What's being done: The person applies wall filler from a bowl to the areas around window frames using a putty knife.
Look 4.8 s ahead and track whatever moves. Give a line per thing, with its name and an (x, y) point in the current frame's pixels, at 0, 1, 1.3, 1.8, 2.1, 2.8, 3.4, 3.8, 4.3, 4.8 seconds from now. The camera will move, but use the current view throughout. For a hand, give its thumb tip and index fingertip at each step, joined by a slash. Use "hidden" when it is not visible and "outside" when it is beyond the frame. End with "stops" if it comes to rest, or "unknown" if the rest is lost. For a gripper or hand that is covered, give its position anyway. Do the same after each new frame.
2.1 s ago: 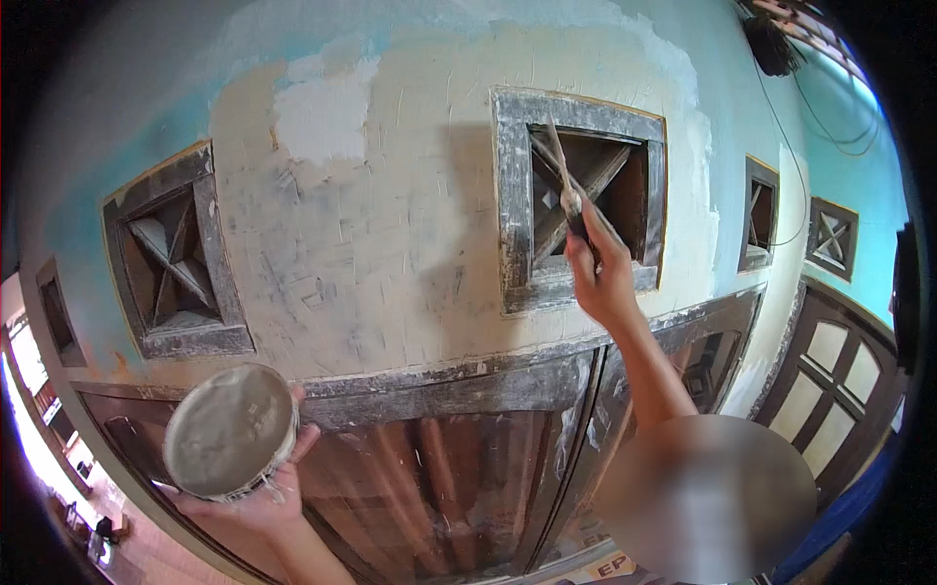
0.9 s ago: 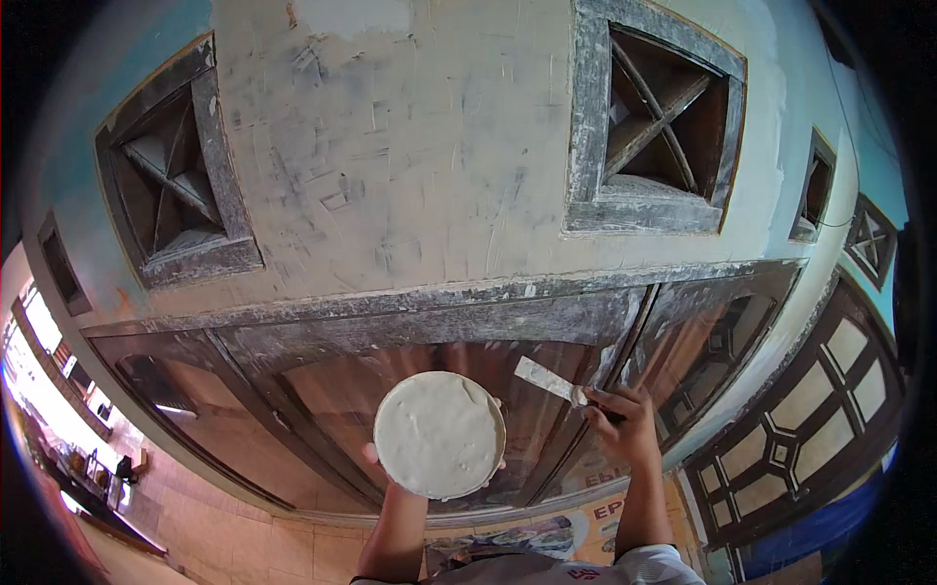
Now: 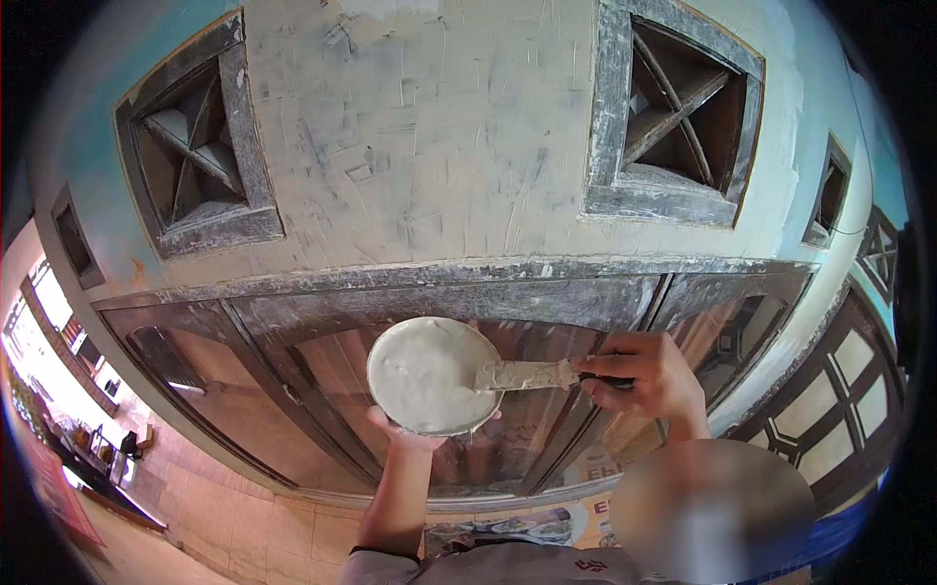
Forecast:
round bowl of wall filler: (435, 376) (439, 376) (444, 377) (446, 296) (407, 229) (191, 222) (183, 241) (180, 244) (186, 243) (178, 253)
putty knife with dark handle: (561, 374) (565, 376) (577, 367) (579, 252) (626, 78) outside outside outside outside outside
left hand: (362, 417)/(422, 334) (365, 404)/(428, 341) (361, 406)/(437, 331) (331, 329)/(437, 242) (263, 268)/(402, 161) (87, 319)/(205, 157) (89, 329)/(181, 176) (92, 327)/(177, 179) (101, 319)/(180, 183) (99, 332)/(167, 194)
right hand: (589, 387)/(579, 367) (594, 378)/(577, 361) (605, 371)/(591, 355) (616, 293)/(608, 238) (647, 135)/(654, 69) outside (580, 16)/outside (574, 24)/outside (574, 27)/outside (583, 8)/outside

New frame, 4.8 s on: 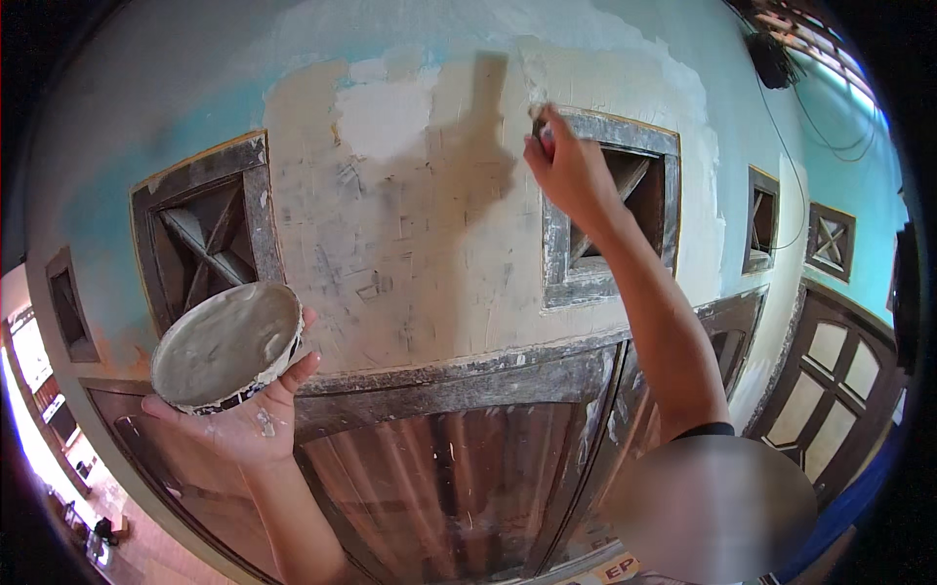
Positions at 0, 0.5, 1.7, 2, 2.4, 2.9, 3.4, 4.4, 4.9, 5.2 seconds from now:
round bowl of wall filler: (227, 347) (241, 348) (242, 363) (246, 358) (249, 361) (254, 364) (253, 364) (261, 370) (324, 416) (446, 460)
putty knife with dark handle: (537, 110) (540, 88) (509, 125) (533, 87) (551, 116) (537, 125) (514, 106) (566, 121) (537, 322) (563, 439)
left hand: (144, 402)/(214, 294) (158, 405)/(224, 297) (166, 418)/(216, 313) (167, 416)/(216, 312) (172, 419)/(226, 313) (179, 417)/(238, 317) (176, 421)/(230, 318) (186, 423)/(242, 325) (248, 460)/(310, 364) (361, 483)/(436, 416)
right hand: (527, 140)/(540, 110) (527, 123)/(543, 99) (508, 158)/(517, 125) (521, 121)/(532, 95) (540, 154)/(552, 125) (533, 162)/(542, 131) (507, 149)/(520, 112) (554, 163)/(568, 135) (564, 353)/(545, 319) (584, 440)/(564, 429)

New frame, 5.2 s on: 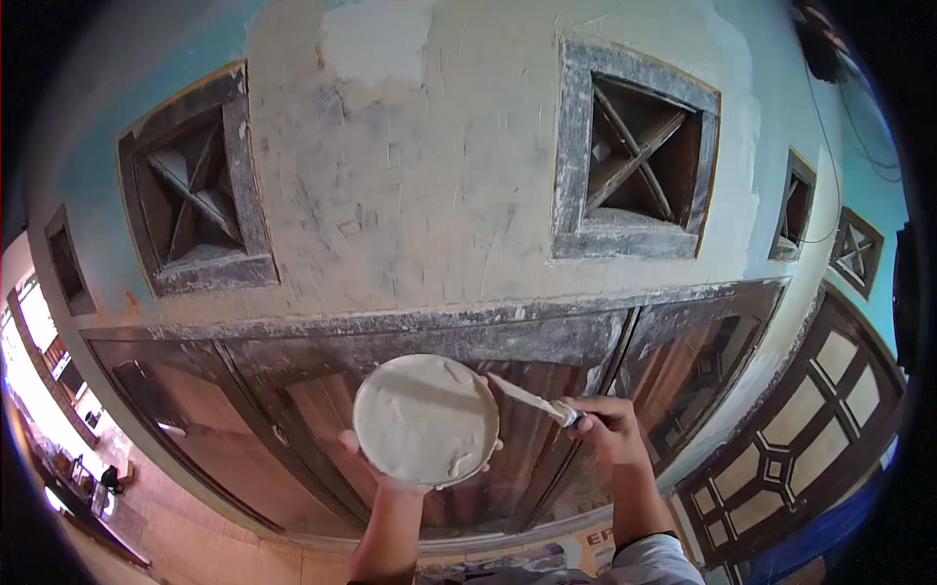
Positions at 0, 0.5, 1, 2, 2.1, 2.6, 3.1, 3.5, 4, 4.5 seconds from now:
round bowl of wall filler: (426, 421) (447, 437) (453, 448) (456, 434) (458, 436) (460, 439) (474, 440) (481, 436) (470, 430) (451, 417)
putty knife with dark handle: (558, 411) (564, 439) (548, 454) (570, 416) (567, 419) (563, 414) (591, 409) (591, 409) (585, 406) (571, 403)
left hand: (332, 439)/(421, 371) (366, 451)/(455, 398) (398, 487)/(431, 414) (403, 485)/(444, 397) (405, 488)/(444, 401) (416, 496)/(441, 404) (421, 501)/(456, 402) (430, 492)/(456, 401) (409, 483)/(446, 392) (393, 473)/(416, 374)
right hand: (580, 415)/(560, 400) (587, 449)/(583, 432) (580, 464)/(569, 448) (599, 420)/(580, 404) (599, 416)/(581, 401) (595, 408)/(574, 397) (614, 393)/(594, 400) (619, 409)/(600, 399) (609, 385)/(592, 393) (605, 404)/(588, 387)

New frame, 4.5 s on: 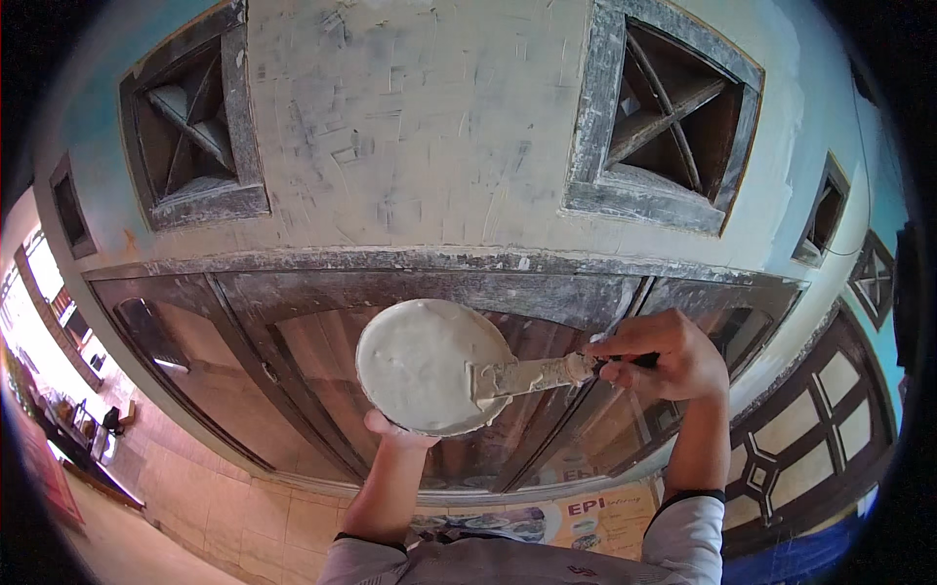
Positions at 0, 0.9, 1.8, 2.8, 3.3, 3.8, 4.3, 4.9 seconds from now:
round bowl of wall filler: (436, 367) (410, 383) (391, 329) (175, 178) (161, 189) (153, 196) (164, 194) (157, 208)
putty knife with dark handle: (568, 370) (540, 387) (523, 304) outside outside outside outside outside
left hand: (366, 422)/(406, 316) (339, 428)/(395, 339) (290, 368)/(368, 279) (73, 258)/(188, 110) (67, 271)/(165, 133) (65, 281)/(161, 141) (73, 271)/(171, 138) (78, 282)/(166, 156)
right hand: (604, 376)/(589, 355) (583, 392)/(561, 371) (562, 344)/(542, 302) outside outside outside outside (546, 30)/outside

